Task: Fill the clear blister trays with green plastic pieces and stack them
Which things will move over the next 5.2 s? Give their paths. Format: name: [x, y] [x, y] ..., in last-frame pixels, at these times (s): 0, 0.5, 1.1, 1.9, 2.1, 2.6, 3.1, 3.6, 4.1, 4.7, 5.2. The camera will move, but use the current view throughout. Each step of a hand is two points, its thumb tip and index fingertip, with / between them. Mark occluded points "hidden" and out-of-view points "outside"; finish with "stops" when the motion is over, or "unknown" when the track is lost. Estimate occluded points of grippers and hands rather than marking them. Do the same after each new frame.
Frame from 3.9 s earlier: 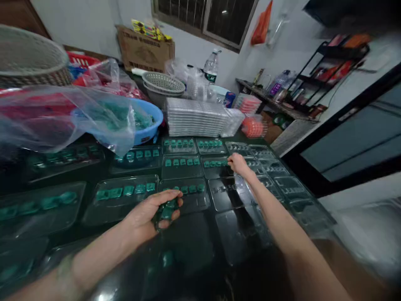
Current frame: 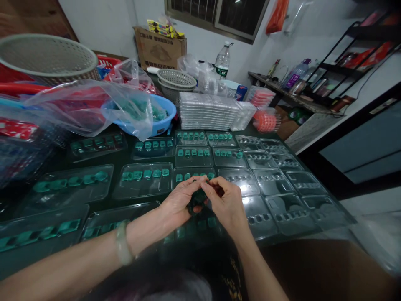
handful of green plastic pieces: [198, 198] [194, 195] [191, 203] [199, 199] [195, 192] [179, 192] [181, 191] [188, 189] [195, 200] [195, 205] [193, 209]
green plastic piece: hidden [200, 186] [205, 183] [217, 188] [227, 169] [235, 152] stops
left hand: [206, 180]/[207, 179] [200, 175]/[202, 181] [203, 185]/[203, 184] [211, 185]/[212, 190] [208, 178]/[211, 183] [191, 176]/[195, 181] [192, 175]/[197, 181] [192, 170]/[203, 176] [201, 178]/[205, 188] [206, 186]/[208, 189] [209, 194]/[209, 194]
right hand: [204, 185]/[205, 191] [206, 185]/[205, 189] [213, 183]/[217, 188] [217, 196]/[213, 189] [230, 173]/[228, 169] [236, 151]/[237, 153] [237, 149]/[239, 149] [230, 155]/[228, 149] [210, 195]/[206, 189] [216, 195]/[211, 182] [218, 200]/[205, 189]

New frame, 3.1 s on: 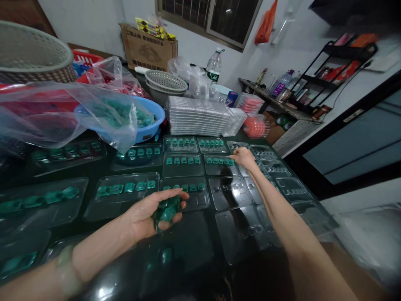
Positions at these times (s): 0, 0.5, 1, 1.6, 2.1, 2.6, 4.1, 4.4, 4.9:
handful of green plastic pieces: [167, 210] [176, 207] [184, 220] [183, 227] [182, 231] [184, 233] [178, 232] stops
green plastic piece: hidden hidden [196, 208] [200, 204] [200, 215] [205, 219] [197, 220] [196, 226] [195, 224]
left hand: [181, 191]/[186, 197] [180, 185]/[193, 190] [190, 194]/[195, 204] [196, 205]/[199, 206] [199, 213]/[199, 211] [201, 221]/[201, 221] [191, 225]/[193, 221] [192, 221]/[192, 220] [189, 221]/[192, 218]
right hand: [229, 157]/[230, 157] [221, 164]/[219, 157] [200, 213]/[196, 207] [207, 213]/[201, 198] [209, 219]/[194, 207] [210, 222]/[203, 216] [206, 225]/[199, 217] [202, 226]/[202, 224] [198, 226]/[200, 228]

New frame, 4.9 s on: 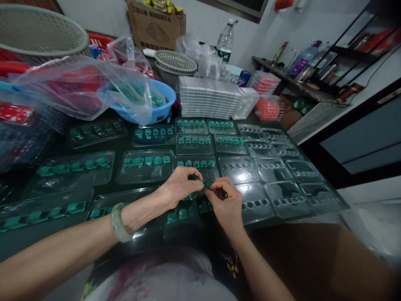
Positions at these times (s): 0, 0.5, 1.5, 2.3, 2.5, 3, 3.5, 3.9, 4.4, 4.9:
handful of green plastic pieces: [191, 194] [170, 168] [191, 201] [186, 193] [188, 195] [177, 198] [140, 184] [155, 176] [180, 192] [179, 193]
green plastic piece: [206, 189] [214, 201] [211, 192] [222, 165] stops
green plastic piece: hidden hidden [204, 196] [203, 179] [205, 181] [190, 184] hidden hidden hidden hidden
left hand: [201, 185]/[203, 183] [183, 174]/[186, 169] [204, 189]/[207, 187] [200, 180]/[201, 175] [202, 181]/[201, 175] [189, 177]/[188, 181] [141, 163]/[156, 165] [158, 155]/[167, 159] [185, 164]/[193, 176] [191, 173]/[193, 173]
right hand: [209, 190]/[210, 192] [214, 200]/[215, 202] [218, 201]/[213, 190] [227, 167]/[223, 166] [225, 169]/[221, 159] [191, 189]/[190, 183] unknown

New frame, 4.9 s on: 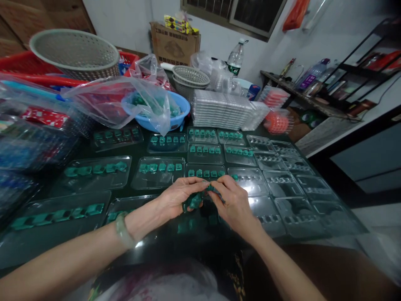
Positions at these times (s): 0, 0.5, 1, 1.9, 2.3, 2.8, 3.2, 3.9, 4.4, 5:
handful of green plastic pieces: [194, 201] [199, 201] [171, 176] [208, 208] [207, 210] [209, 201] [201, 197] [210, 204] [216, 214] [213, 215]
green plastic piece: [211, 188] [216, 195] [245, 190] [227, 192] [225, 199] [243, 179] stops
green plastic piece: hidden hidden hidden hidden hidden [225, 192] [216, 186] [227, 193] [234, 199] [235, 201]
left hand: [207, 183]/[207, 183] [212, 189]/[208, 188] [186, 166]/[184, 168] [226, 193]/[224, 191] [225, 196]/[222, 197] [223, 186]/[224, 188] [213, 183]/[215, 184] [225, 190]/[225, 188] [234, 196]/[229, 202] [232, 196]/[228, 202]
right hand: [213, 191]/[209, 187] [220, 200]/[217, 195] [247, 193]/[245, 192] [232, 194]/[235, 188] [232, 201]/[229, 193] [244, 184]/[242, 178] [244, 176]/[240, 175] [228, 197]/[224, 197] [235, 199]/[232, 204] [235, 201]/[236, 206]

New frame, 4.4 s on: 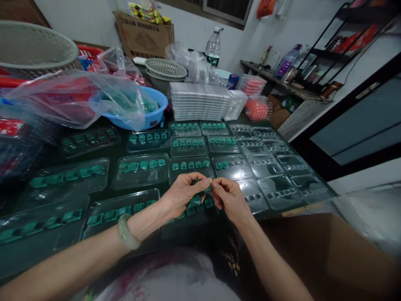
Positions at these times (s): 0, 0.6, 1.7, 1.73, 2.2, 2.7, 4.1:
handful of green plastic pieces: [195, 200] [193, 202] [193, 190] [193, 190] [195, 189] [199, 200] [198, 201]
green plastic piece: [211, 183] [211, 185] [231, 163] stops
green plastic piece: hidden hidden hidden hidden [206, 174] [212, 185] [211, 187]
left hand: [211, 181]/[208, 187] [210, 181]/[207, 188] [202, 177]/[208, 173] [202, 176]/[208, 173] [203, 171]/[208, 175] [214, 181]/[216, 190] [211, 189]/[216, 189]
right hand: [214, 184]/[212, 190] [214, 186]/[216, 191] [232, 162]/[230, 161] [232, 163]/[229, 161] [225, 171]/[223, 160] [218, 190]/[212, 186] [215, 191]/[213, 194]

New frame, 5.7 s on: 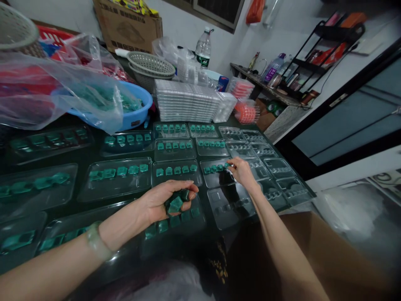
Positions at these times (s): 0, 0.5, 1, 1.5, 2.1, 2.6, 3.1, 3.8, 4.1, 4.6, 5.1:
handful of green plastic pieces: [176, 202] [178, 202] [182, 200] [184, 196] [190, 207] [191, 205] [197, 203] [189, 199] [190, 192] [183, 187] [186, 187]
green plastic piece: hidden hidden hidden hidden [203, 193] [205, 195] [210, 193] [231, 169] stops
green plastic piece: hidden hidden hidden hidden hidden hidden hidden hidden hidden [188, 197] [200, 194]
left hand: [192, 183]/[195, 190] [192, 184]/[197, 189] [196, 184]/[199, 188] [195, 181]/[200, 181] [205, 184]/[203, 194] [206, 186]/[206, 190] [211, 187]/[209, 189] [199, 184]/[201, 189] [198, 177]/[199, 180] [187, 171]/[190, 173] [190, 171]/[193, 174]
right hand: [231, 166]/[226, 162] [228, 168]/[222, 167] [227, 169]/[221, 170] [224, 172]/[218, 160] [205, 192]/[207, 191] [208, 193]/[210, 199] [214, 200]/[210, 193] [232, 169]/[228, 167] [234, 168]/[230, 159] [189, 205]/[192, 192] [204, 200]/[203, 197]

